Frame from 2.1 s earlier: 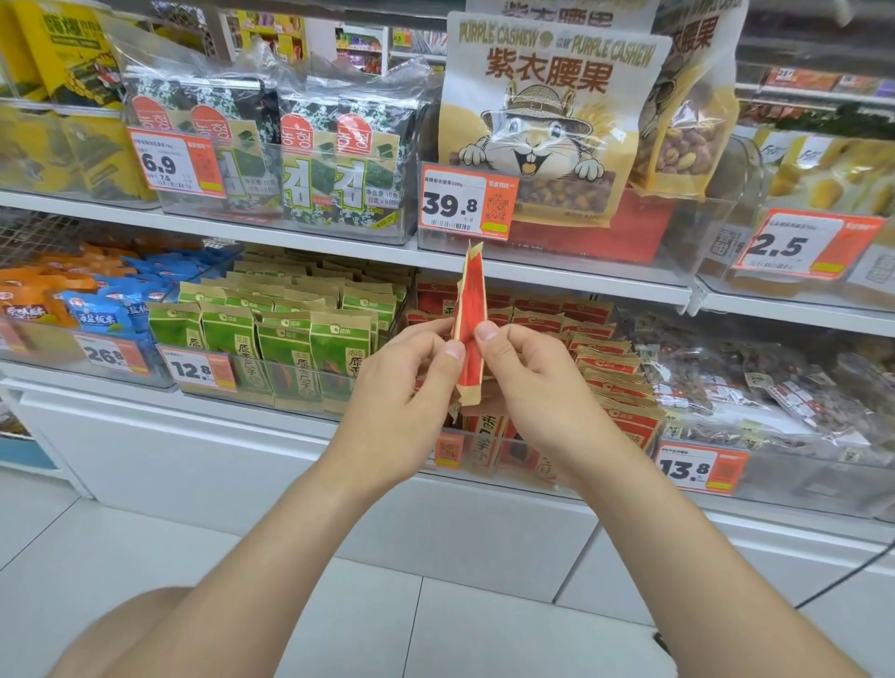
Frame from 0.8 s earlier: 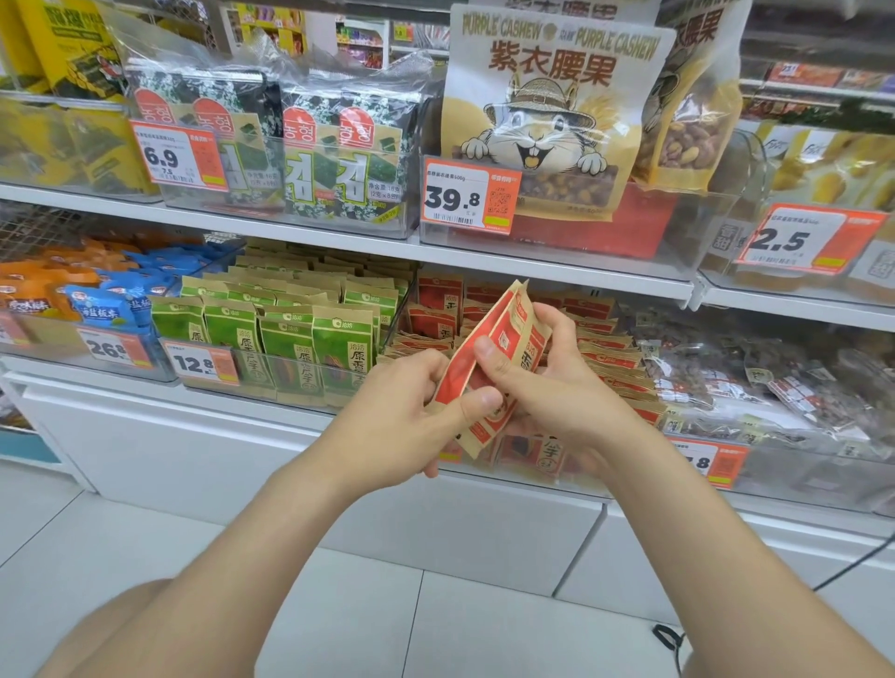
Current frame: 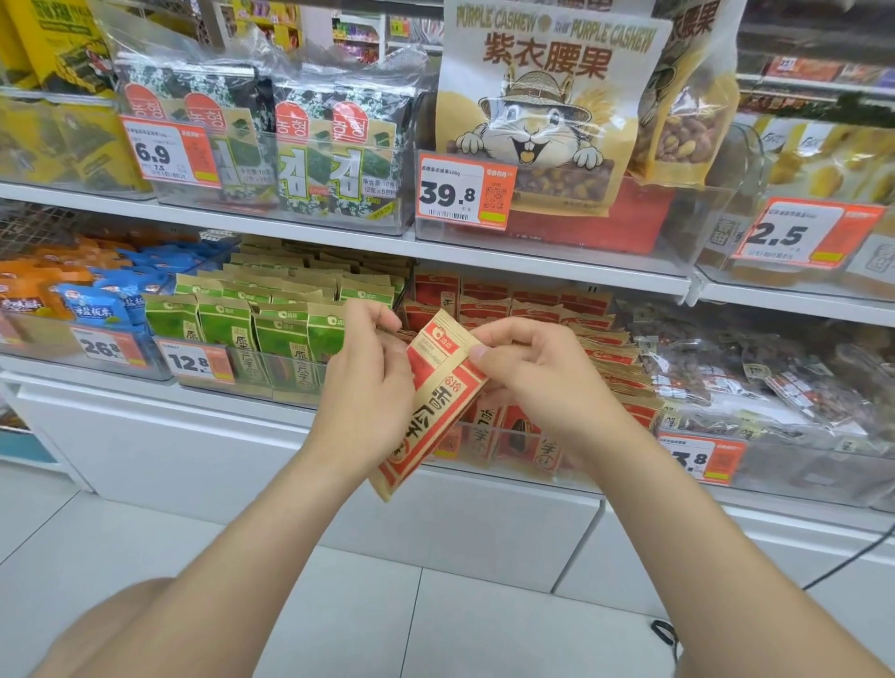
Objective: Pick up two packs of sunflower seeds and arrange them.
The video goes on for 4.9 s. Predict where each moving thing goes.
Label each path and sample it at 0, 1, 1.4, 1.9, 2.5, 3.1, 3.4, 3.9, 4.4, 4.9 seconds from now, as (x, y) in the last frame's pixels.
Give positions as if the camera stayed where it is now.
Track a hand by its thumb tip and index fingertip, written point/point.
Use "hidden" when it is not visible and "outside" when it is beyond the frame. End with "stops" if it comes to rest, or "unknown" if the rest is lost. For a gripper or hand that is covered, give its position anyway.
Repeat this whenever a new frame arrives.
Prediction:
red and tan sunflower seed pack: (427, 403) (443, 421) (441, 414) (432, 401) (438, 401) (427, 387) (431, 392) (455, 334) (459, 329) (480, 328)
left hand: (391, 337)/(399, 330) (450, 360)/(425, 382) (432, 344)/(424, 378) (422, 330)/(421, 359) (435, 330)/(429, 369) (417, 315)/(429, 351) (418, 335)/(417, 355) (418, 326)/(450, 330) (438, 335)/(466, 322) (434, 350)/(457, 343)
right hand: (479, 350)/(464, 349) (477, 361)/(461, 336) (474, 347)/(450, 369) (455, 355)/(439, 342) (455, 362)/(432, 374) (419, 397)/(443, 376) (417, 385)/(441, 375) (450, 357)/(487, 314) (469, 348)/(478, 324) (479, 329)/(502, 304)

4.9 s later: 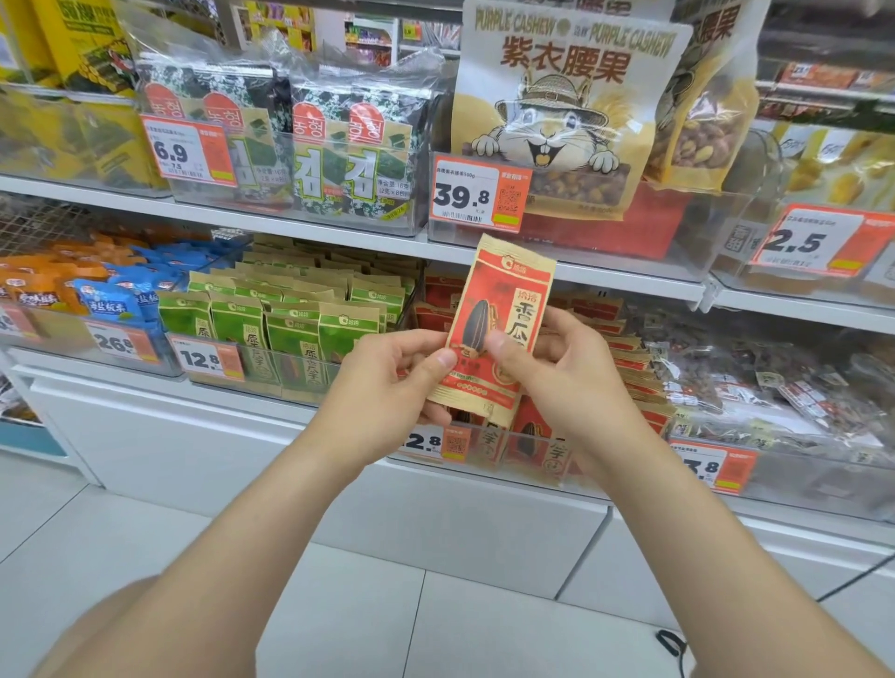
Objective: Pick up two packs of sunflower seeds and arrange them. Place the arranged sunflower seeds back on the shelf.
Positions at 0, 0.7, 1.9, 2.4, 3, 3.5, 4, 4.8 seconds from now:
red and tan sunflower seed pack: (492, 330) (459, 387) (430, 314) (423, 326) hidden hidden hidden hidden
red and tan sunflower seed pack: (441, 294) (441, 294) hidden hidden (426, 295) (423, 294) (455, 278) (455, 407)
left hand: (447, 352)/(469, 345) (420, 333)/(425, 381) (406, 346)/(411, 355) (407, 345)/(410, 361) (398, 330)/(391, 362) (394, 332)/(396, 359) (374, 332)/(394, 325) (418, 335)/(435, 328)
right hand: (492, 331)/(515, 307) (482, 363)/(476, 362) (445, 300)/(429, 295) (449, 317)/(440, 307) (432, 291)/(446, 310) (447, 334)/(446, 332) (508, 249)/(486, 235) (482, 336)/(454, 343)

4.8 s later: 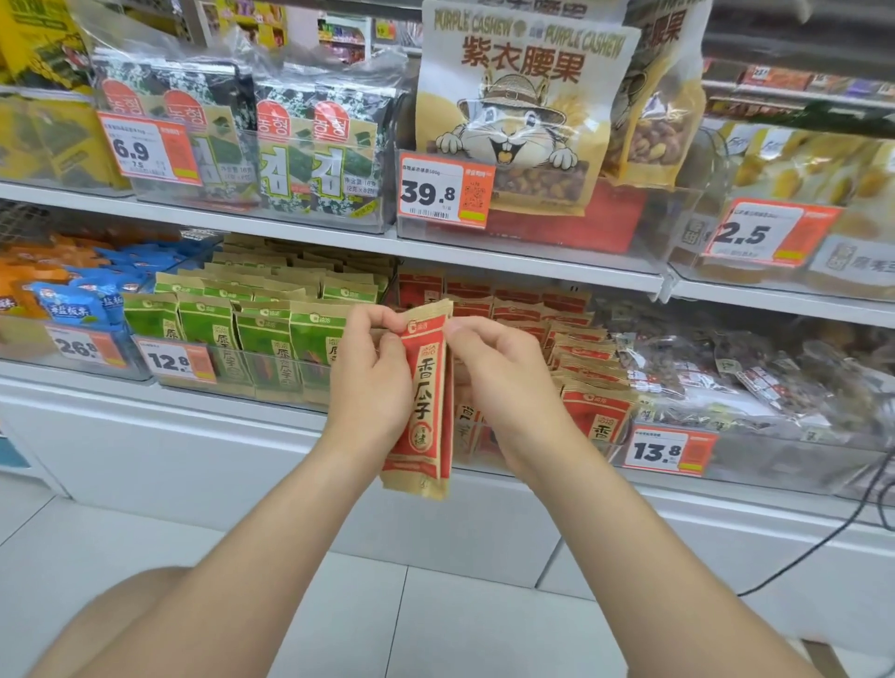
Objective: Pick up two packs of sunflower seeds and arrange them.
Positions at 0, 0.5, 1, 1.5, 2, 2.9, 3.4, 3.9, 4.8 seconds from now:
red and tan sunflower seed pack: (422, 398) (450, 409) (422, 380) (459, 325) (449, 312) (445, 330) (458, 328) (462, 344) (440, 407)
left hand: (387, 330)/(403, 323) (437, 317)/(443, 352) (389, 300)/(406, 333) (434, 329)/(439, 374) (420, 319)/(450, 352) (402, 322)/(417, 302) (462, 382)/(424, 314) (452, 379)/(443, 309) (429, 348)/(430, 373)
right hand: (449, 329)/(422, 336) (457, 338)/(441, 344) (420, 382)/(428, 365) (456, 309)/(453, 358) (452, 340)/(448, 357) (453, 382)/(460, 331) (459, 368)/(481, 330) (479, 329)/(460, 325) (454, 359)/(444, 364)

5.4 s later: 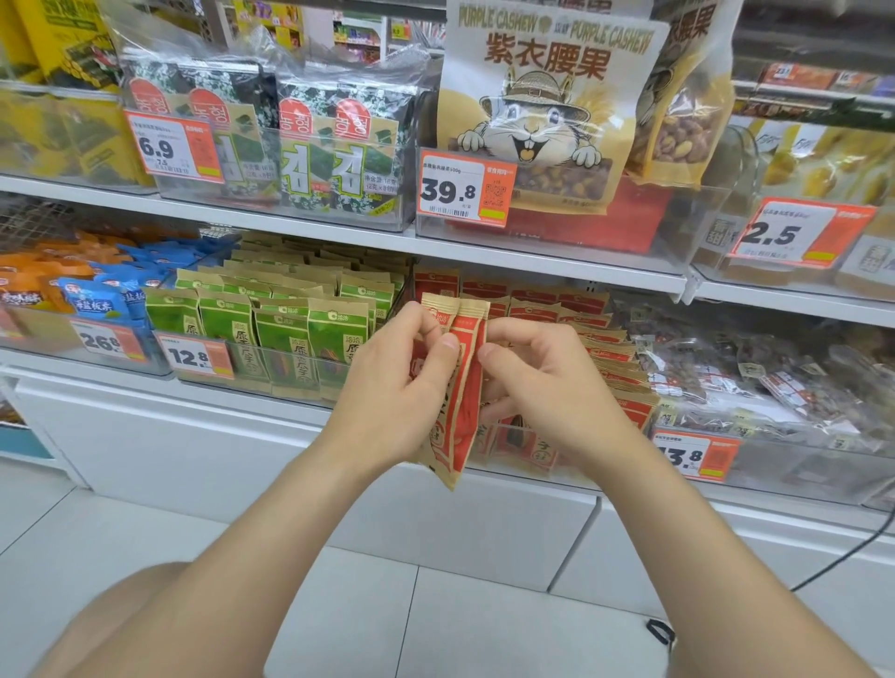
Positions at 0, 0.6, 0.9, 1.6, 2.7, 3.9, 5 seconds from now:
red and tan sunflower seed pack: (453, 389) (457, 399) (431, 376) (487, 306) (492, 325) (471, 367) (417, 300)
left hand: (454, 335)/(440, 360) (456, 331)/(446, 362) (423, 306)/(432, 341) (450, 342)/(457, 375) (441, 337)/(426, 355) (428, 322)/(445, 346) (401, 370)/(401, 342)
right hand: (489, 349)/(453, 347) (478, 355)/(464, 351) (450, 384)/(450, 370) (483, 335)/(473, 364) (501, 312)/(550, 282) (474, 365)/(478, 351) (452, 300)/(432, 290)

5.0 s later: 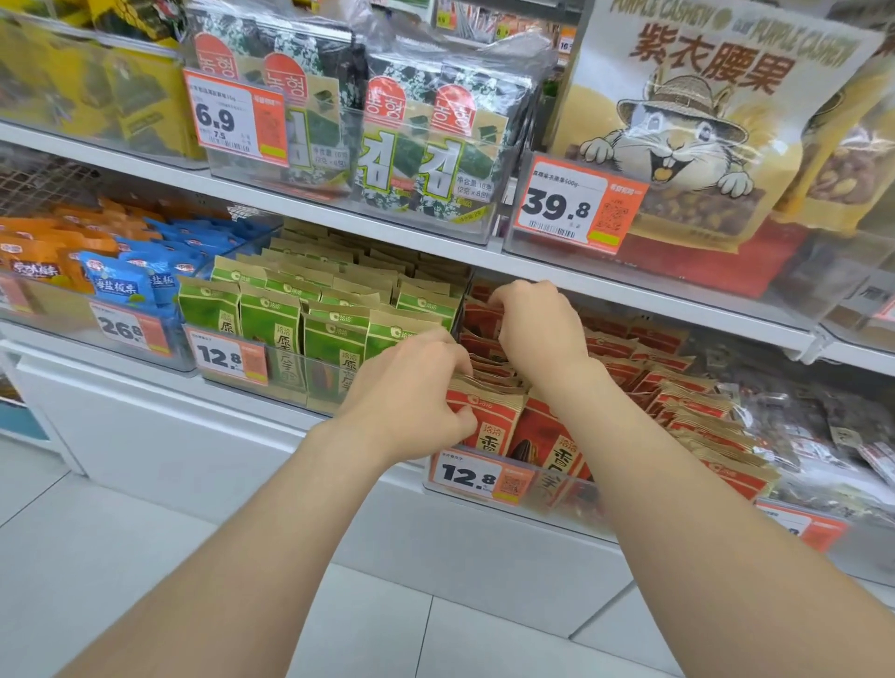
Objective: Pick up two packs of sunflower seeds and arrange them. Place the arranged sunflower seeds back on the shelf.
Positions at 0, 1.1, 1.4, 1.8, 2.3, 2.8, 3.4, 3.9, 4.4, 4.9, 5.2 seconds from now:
red and tan sunflower seed pack: (487, 291) (486, 304) (485, 311) (497, 312) (516, 314) (579, 330) (535, 420) (518, 447) (528, 451) (528, 424) (579, 378)
left hand: (476, 406)/(473, 371) (479, 429)/(461, 394) (479, 429)/(464, 391) (474, 426)/(462, 381) (479, 414)/(465, 361) (515, 323)/(516, 319) (522, 330)/(530, 322) (593, 378)/(579, 390) (585, 378)/(599, 416) (572, 341)/(585, 379) (618, 394)/(590, 437)
right hand: (527, 326)/(502, 311) (494, 335)/(497, 294) (502, 330)/(509, 308) (513, 330)/(512, 315) (549, 328)/(552, 335) (685, 302)/(672, 273) (634, 354)/(611, 342) (606, 386)/(575, 379) (609, 393)/(583, 378) (558, 440)/(564, 417) (636, 367)/(603, 403)

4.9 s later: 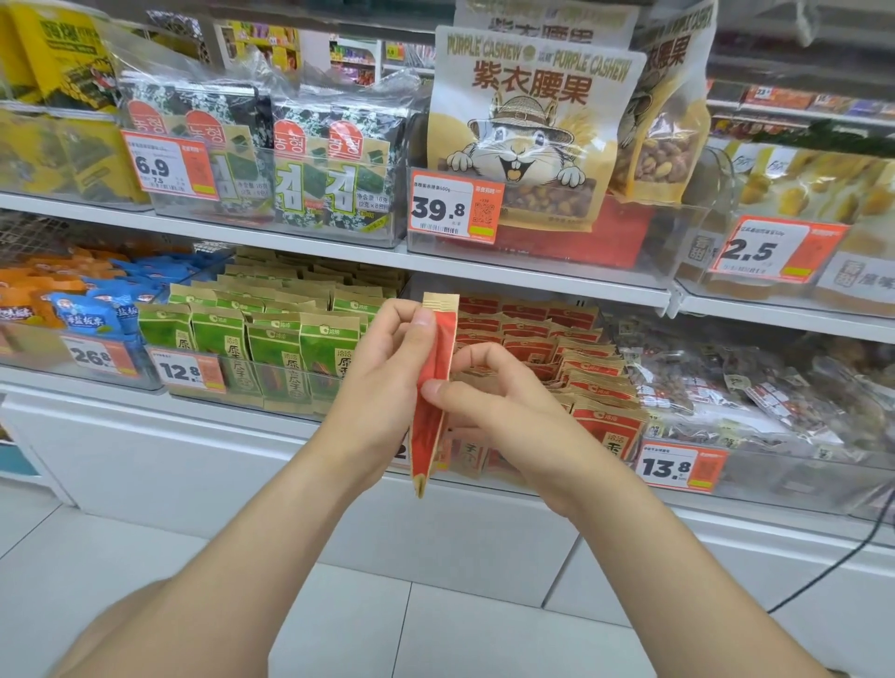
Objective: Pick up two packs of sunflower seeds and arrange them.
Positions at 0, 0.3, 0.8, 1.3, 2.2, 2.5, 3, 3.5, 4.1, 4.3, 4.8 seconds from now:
red and tan sunflower seed pack: (432, 391) (472, 348) (473, 338) (469, 337) (429, 417) (442, 414) (442, 426) (443, 423) (435, 401) (444, 417) (435, 398)
left hand: (428, 311)/(440, 339) (469, 348)/(453, 385) (455, 347)/(468, 391) (456, 346)/(453, 385) (411, 328)/(438, 342) (469, 361)/(435, 326) (460, 370)/(434, 352) (445, 353)/(449, 371) (456, 359)/(442, 385) (451, 349)/(446, 387) (417, 319)/(433, 351)
right hand: (425, 390)/(442, 375) (479, 325)/(476, 361) (482, 337)/(463, 366) (478, 344)/(476, 366) (465, 366)/(443, 367) (485, 368)/(461, 373) (474, 375)/(459, 395) (488, 363)/(468, 383) (477, 355)/(449, 357) (482, 351)/(467, 358) (432, 429)/(447, 389)

